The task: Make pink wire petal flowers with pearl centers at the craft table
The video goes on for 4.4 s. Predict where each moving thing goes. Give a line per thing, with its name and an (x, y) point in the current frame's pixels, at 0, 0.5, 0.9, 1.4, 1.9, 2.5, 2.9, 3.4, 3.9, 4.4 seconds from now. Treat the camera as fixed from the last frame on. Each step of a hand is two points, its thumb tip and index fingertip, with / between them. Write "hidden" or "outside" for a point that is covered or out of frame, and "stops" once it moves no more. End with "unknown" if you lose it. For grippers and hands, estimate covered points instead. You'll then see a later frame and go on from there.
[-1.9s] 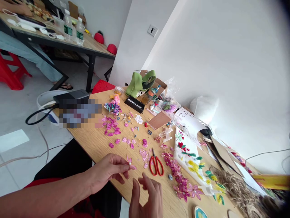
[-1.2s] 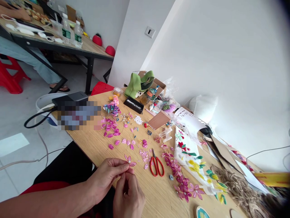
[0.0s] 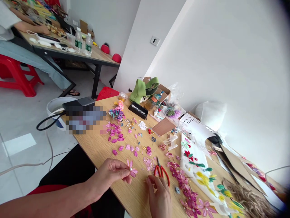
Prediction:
pink wire petal flower: (131, 169) (130, 167) (133, 174) (133, 175) (133, 178) stops
pearl bead on thin gold wire: hidden (149, 179) (139, 183) (137, 178) (139, 177) (140, 178) (139, 179) (137, 178) stops
left hand: (132, 170)/(133, 180) (131, 167)/(132, 175) (137, 174)/(133, 185) (138, 177)/(135, 188) (139, 179)/(134, 190) (138, 182)/(134, 188) (138, 184)/(135, 190) (137, 183)/(134, 190) stops
right hand: (148, 178)/(148, 177) (149, 179)/(149, 178) (144, 185)/(145, 187) (139, 179)/(140, 180) (142, 178)/(142, 179) (142, 177)/(143, 179) (141, 177)/(140, 177) (140, 176)/(138, 178) (139, 176)/(138, 177) (137, 177)/(136, 177)

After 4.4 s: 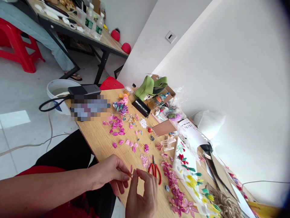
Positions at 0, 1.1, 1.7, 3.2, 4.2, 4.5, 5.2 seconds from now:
pink wire petal flower: (131, 173) (131, 171) (131, 168) (133, 175) (152, 148) stops
pearl bead on thin gold wire: (135, 173) (134, 173) (132, 169) (134, 175) (152, 148) stops
left hand: (135, 180)/(132, 183) (135, 179)/(133, 182) (136, 175)/(134, 179) (136, 176)/(132, 184) (152, 147)/(153, 150) (152, 148)/(154, 150) (151, 149)/(152, 153)
right hand: (137, 173)/(136, 173) (137, 172)/(136, 174) (134, 171)/(132, 173) (141, 177)/(130, 187) (154, 150)/(147, 154) (154, 150)/(146, 154) (153, 149)/(145, 155)

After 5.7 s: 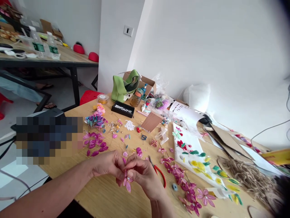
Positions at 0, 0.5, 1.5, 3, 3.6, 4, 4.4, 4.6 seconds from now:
pink wire petal flower: (127, 180) (128, 183) (129, 165) (130, 172) (130, 161) (131, 161) (129, 153) (131, 153)
pearl bead on thin gold wire: (128, 179) (128, 182) (129, 165) (130, 171) (130, 161) (131, 161) (129, 152) (131, 152)
left hand: (131, 181)/(130, 185) (129, 182)/(127, 188) (131, 166)/(127, 175) (130, 170)/(128, 173) (133, 162)/(129, 171) (134, 161)/(130, 170) (132, 157)/(132, 158) (132, 156)/(132, 157)
right hand: (129, 174)/(126, 170) (127, 180)/(128, 177) (134, 166)/(131, 176) (132, 164)/(133, 168) (133, 160)/(129, 170) (133, 158)/(129, 169) (138, 154)/(130, 160) (129, 160)/(126, 164)

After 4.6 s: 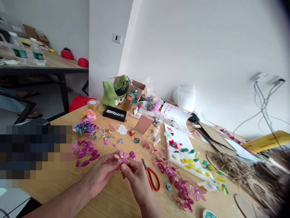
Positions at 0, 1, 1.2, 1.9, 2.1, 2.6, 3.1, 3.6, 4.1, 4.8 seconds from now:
pink wire petal flower: (122, 157) (123, 158) (122, 158) (123, 163) (123, 163) (120, 162) (120, 164) (119, 167) (120, 174) (120, 176)
pearl bead on thin gold wire: (122, 157) (122, 157) (122, 157) (123, 161) (123, 161) (120, 161) (120, 163) (119, 166) (120, 172) (120, 175)
left hand: (122, 160)/(122, 162) (126, 168)/(122, 162) (125, 164)/(124, 163) (126, 165)/(124, 165) (126, 164)/(125, 165) (122, 161)/(123, 167) (122, 164)/(125, 170) (121, 169)/(124, 172) (123, 172)/(124, 181) (122, 174)/(121, 185)
right hand: (120, 166)/(117, 170) (117, 166)/(121, 171) (119, 166)/(121, 171) (120, 166)/(117, 169) (121, 165)/(119, 169) (123, 165)/(121, 173) (125, 163)/(124, 175) (124, 164)/(125, 172) (122, 165)/(125, 173) (122, 164)/(122, 171)

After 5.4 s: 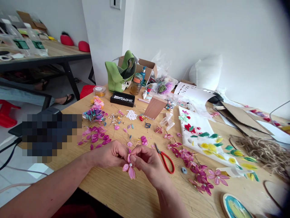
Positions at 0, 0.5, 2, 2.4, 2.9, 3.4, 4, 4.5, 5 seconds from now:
pink wire petal flower: (130, 167) (131, 163) (131, 150) (131, 157) (130, 151) (131, 152) (131, 153) (131, 160) (131, 162)
pearl bead on thin gold wire: (130, 165) (131, 162) (130, 148) (131, 156) (131, 150) (131, 151) (131, 152) (131, 159) (132, 161)
left hand: (135, 167)/(133, 177) (135, 163)/(132, 174) (133, 150)/(130, 157) (134, 158)/(129, 167) (133, 153)/(131, 160) (133, 154)/(132, 160) (133, 155)/(133, 159) (134, 160)/(130, 171) (134, 161)/(135, 171)
right hand: (130, 157)/(131, 159) (132, 152)/(134, 156) (135, 147)/(135, 156) (134, 148)/(135, 156) (134, 149)/(134, 160) (137, 146)/(135, 158) (138, 145)/(137, 157) (132, 152)/(136, 160) (129, 154)/(135, 161)

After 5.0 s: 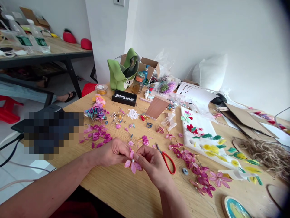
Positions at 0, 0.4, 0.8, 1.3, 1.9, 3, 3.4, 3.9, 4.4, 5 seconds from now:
pink wire petal flower: (133, 162) (132, 164) (131, 173) (130, 176) (133, 161) (133, 152) (133, 147) stops
pearl bead on thin gold wire: (133, 160) (133, 163) (132, 171) (131, 173) (132, 160) (133, 150) (133, 146) stops
left hand: (136, 161)/(136, 171) (135, 164)/(134, 174) (135, 170)/(133, 181) unknown
right hand: (131, 154)/(136, 160) (131, 156)/(136, 163) (129, 161)/(134, 166) (128, 162)/(133, 168) (132, 155)/(138, 164) (138, 147)/(137, 161) (135, 149)/(135, 156) (136, 149)/(137, 153) stops

